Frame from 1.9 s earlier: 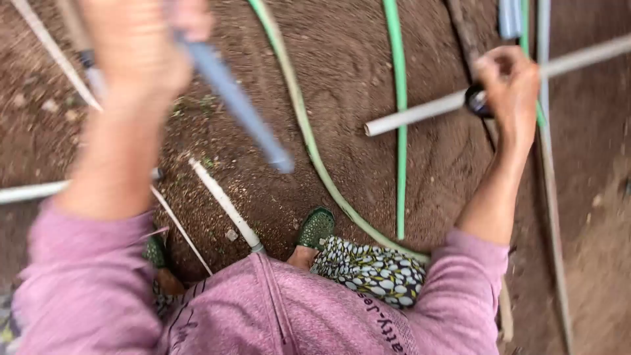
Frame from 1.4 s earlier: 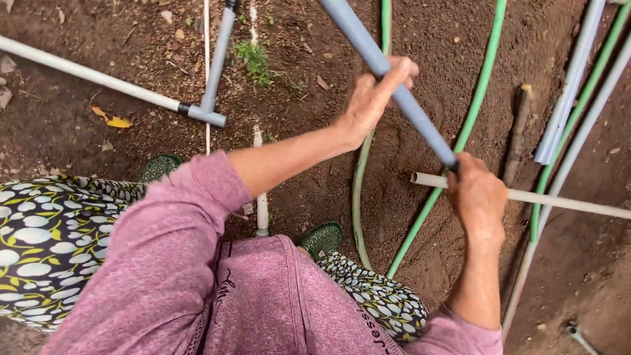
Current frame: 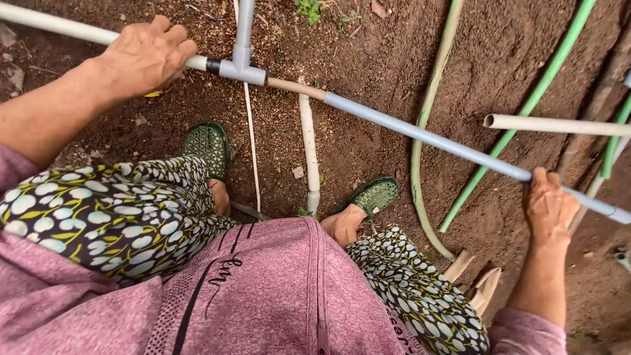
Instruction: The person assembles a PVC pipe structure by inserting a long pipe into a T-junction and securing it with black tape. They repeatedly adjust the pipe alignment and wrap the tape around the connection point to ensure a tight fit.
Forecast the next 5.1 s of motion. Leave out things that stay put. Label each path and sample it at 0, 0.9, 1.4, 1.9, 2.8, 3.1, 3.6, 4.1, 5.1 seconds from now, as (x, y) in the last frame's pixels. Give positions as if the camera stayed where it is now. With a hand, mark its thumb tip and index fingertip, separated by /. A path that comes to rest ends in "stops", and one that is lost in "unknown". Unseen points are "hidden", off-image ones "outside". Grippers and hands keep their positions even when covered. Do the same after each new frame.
long blue-grey PVC pipe: (473, 156) (464, 151) (457, 139) (459, 130) (451, 113) (459, 99) (490, 88) (481, 82) (542, 75)
white pipe assembly with grey T-junction: (227, 68) (223, 73) (221, 67) (224, 64) (221, 55) (224, 49) (282, 37) (287, 35) (313, 25)
black tape roll: hidden hidden hidden hidden hidden hidden hidden (375, 87) (396, 77)
short brown pipe: (296, 88) (287, 86) (278, 78) (277, 75) (270, 64) (274, 58) (336, 49) (338, 46) hidden
left hand: (186, 58)/(171, 64) (177, 65)/(168, 62) (181, 55)/(164, 59) (178, 49)/(163, 59) (176, 46)/(166, 46) (174, 42)/(170, 40) (238, 34)/(217, 27) (256, 40)/(234, 28) (278, 26)/(251, 22)
right hand: (536, 178)/(542, 192) (524, 172)/(531, 184) (516, 159)/(525, 169) (517, 149)/(527, 153) (504, 125)/(511, 137) (513, 109)/(516, 120) (518, 97)/(537, 83) (418, 57)/(398, 42) (441, 45)/(422, 37)

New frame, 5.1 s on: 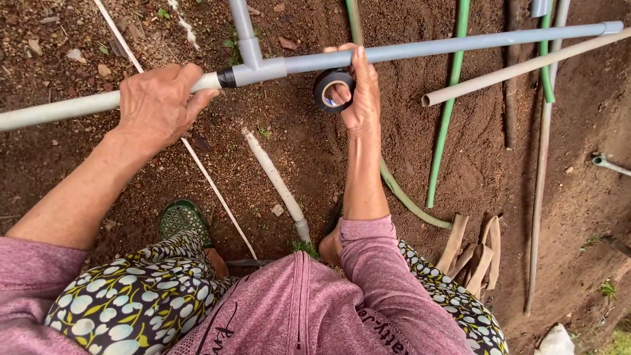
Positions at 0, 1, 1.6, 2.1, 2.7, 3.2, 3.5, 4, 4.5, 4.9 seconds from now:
long blue-grey PVC pipe: (454, 45) (478, 91) (465, 85) (454, 72) (409, 68) (406, 72) (406, 73) (419, 83) (414, 67) (400, 71)
white pipe assembly with grey T-junction: (243, 75) (226, 125) (222, 133) (226, 112) (237, 96) (246, 86) (247, 94) (221, 97) (211, 106) (251, 106)
black tape roll: (334, 91) (377, 120) (373, 118) (364, 109) (333, 106) (338, 110) (342, 123) (492, 122) (494, 69) (521, 94)
left hand: (212, 86)/(185, 92) (205, 137)/(186, 124) (201, 140)/(182, 132) (205, 120)/(183, 117) (206, 108)/(195, 87) (287, 108)/(292, 74) (300, 94)/(290, 88) (274, 104)/(270, 95) (263, 108)/(253, 100) (333, 97)/(321, 89)
right hand: (361, 51)/(342, 49) (408, 105)/(388, 90) (401, 100)/(382, 91) (385, 79)/(368, 78) (347, 71)/(335, 75) (350, 76)/(344, 75) (350, 83)/(330, 87) (534, 85)/(497, 99) (518, 39)/(512, 51) (550, 53)/(522, 65)

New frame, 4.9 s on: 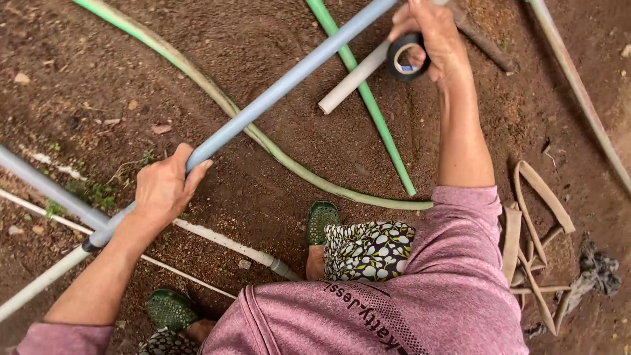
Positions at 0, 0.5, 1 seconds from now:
long blue-grey PVC pipe: (271, 96) (284, 97) (298, 90)
white pipe assembly with grey T-junction: (102, 235) (94, 247) (62, 244)
black tape roll: (408, 57) (398, 69) (475, 40)
long off-white PVC pipe: (370, 65) (384, 48) (456, 26)
left hand: (205, 164)/(188, 164) (196, 176)/(181, 183) (177, 198)/(159, 201)
right hand: outside/(396, 20) (395, 27)/(393, 38) outside

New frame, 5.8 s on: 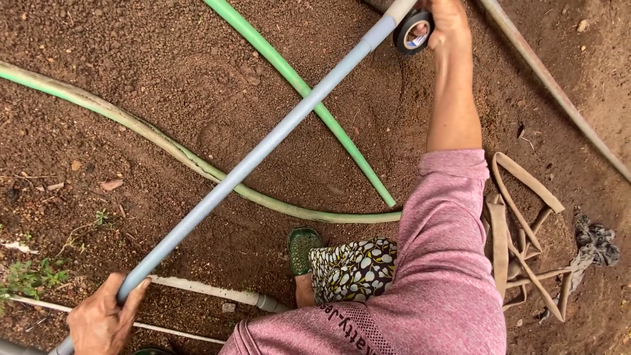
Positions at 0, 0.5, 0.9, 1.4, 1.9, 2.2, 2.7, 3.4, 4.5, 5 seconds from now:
long blue-grey PVC pipe: (251, 161) (237, 153) (234, 155) (240, 166) (262, 148) (266, 114) (266, 94) (284, 83) (308, 153) (282, 156)
white pipe assembly with grey T-junction: (20, 349) outside outside outside (65, 344) (23, 354) (104, 261) (77, 289) (87, 296) (95, 294)
black tape roll: (414, 33) (412, 41) (411, 47) (410, 54) (313, 150) (319, 108) (329, 66) (336, 98) (314, 150) (314, 150)
long off-white PVC pipe: (402, 8) (403, 7) (404, 7) (405, 6) (369, 31) stops
left hand: (144, 285)/(128, 293) (130, 284)/(112, 300) (137, 280)/(115, 295) (148, 279)/(130, 288) (183, 240)/(168, 247) (113, 271)/(73, 245) (88, 290)/(78, 303) (64, 317)/(52, 331) (78, 312)/(57, 327) (85, 313)/(68, 327)

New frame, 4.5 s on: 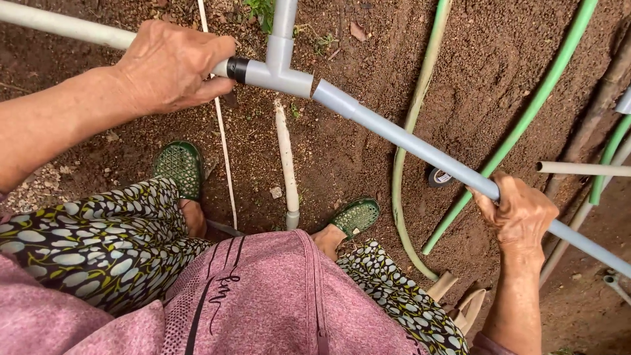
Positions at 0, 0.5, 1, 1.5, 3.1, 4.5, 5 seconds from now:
long blue-grey PVC pipe: (473, 179) (472, 164) (477, 138) (481, 134) (474, 185) hidden (535, 229)
white pipe assembly with grey T-junction: (258, 74) (257, 79) (257, 77) (260, 78) (304, 62) stops
left hand: (228, 71)/(211, 63) (225, 78)/(208, 71) (224, 76)/(209, 71) (228, 79)/(212, 73) (319, 74)/(313, 77) (413, 184)/(427, 171) (387, 201)/(372, 196)
right hand: (477, 190)/(500, 194) (494, 188)/(523, 176) (517, 127)/(531, 141) (520, 125)/(530, 136) (495, 200)/(494, 205) unknown

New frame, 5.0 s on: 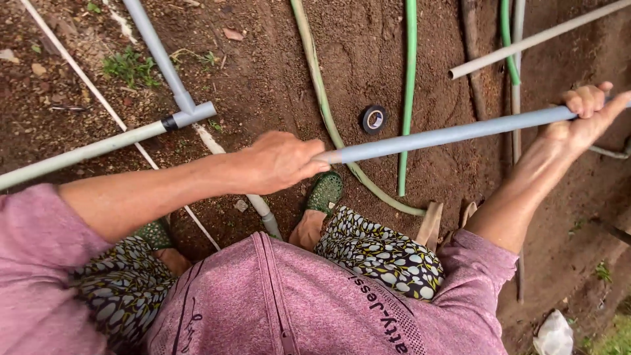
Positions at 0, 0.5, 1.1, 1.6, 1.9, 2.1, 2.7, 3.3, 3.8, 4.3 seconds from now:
long blue-grey PVC pipe: (473, 130) (534, 103) (450, 94) (447, 97) (408, 111) (382, 115) (349, 106) (384, 70) (391, 73) (417, 78)
short brown pipe: (323, 158) (235, 92) (227, 79) (227, 94) (206, 114) (207, 110) (208, 92) (209, 74) (217, 87) (226, 95)
left hand: (317, 166)/(305, 169) (219, 108)/(214, 105) (196, 87)/(193, 78) (211, 101)/(202, 99) (199, 124)/(202, 112) (225, 145)/(229, 117) (187, 163)/(184, 153) (201, 63)/(190, 83) (209, 61)/(200, 76) (219, 100)/(211, 94)
right hand: outside/(613, 91) (524, 83)/(522, 87) (462, 84)/(466, 92) (450, 90)/(451, 89) (407, 103)/(411, 108) (378, 106)/(382, 112) (316, 113)/(324, 109) (353, 81)/(359, 63) (356, 87)/(360, 73) (366, 90)/(375, 82)

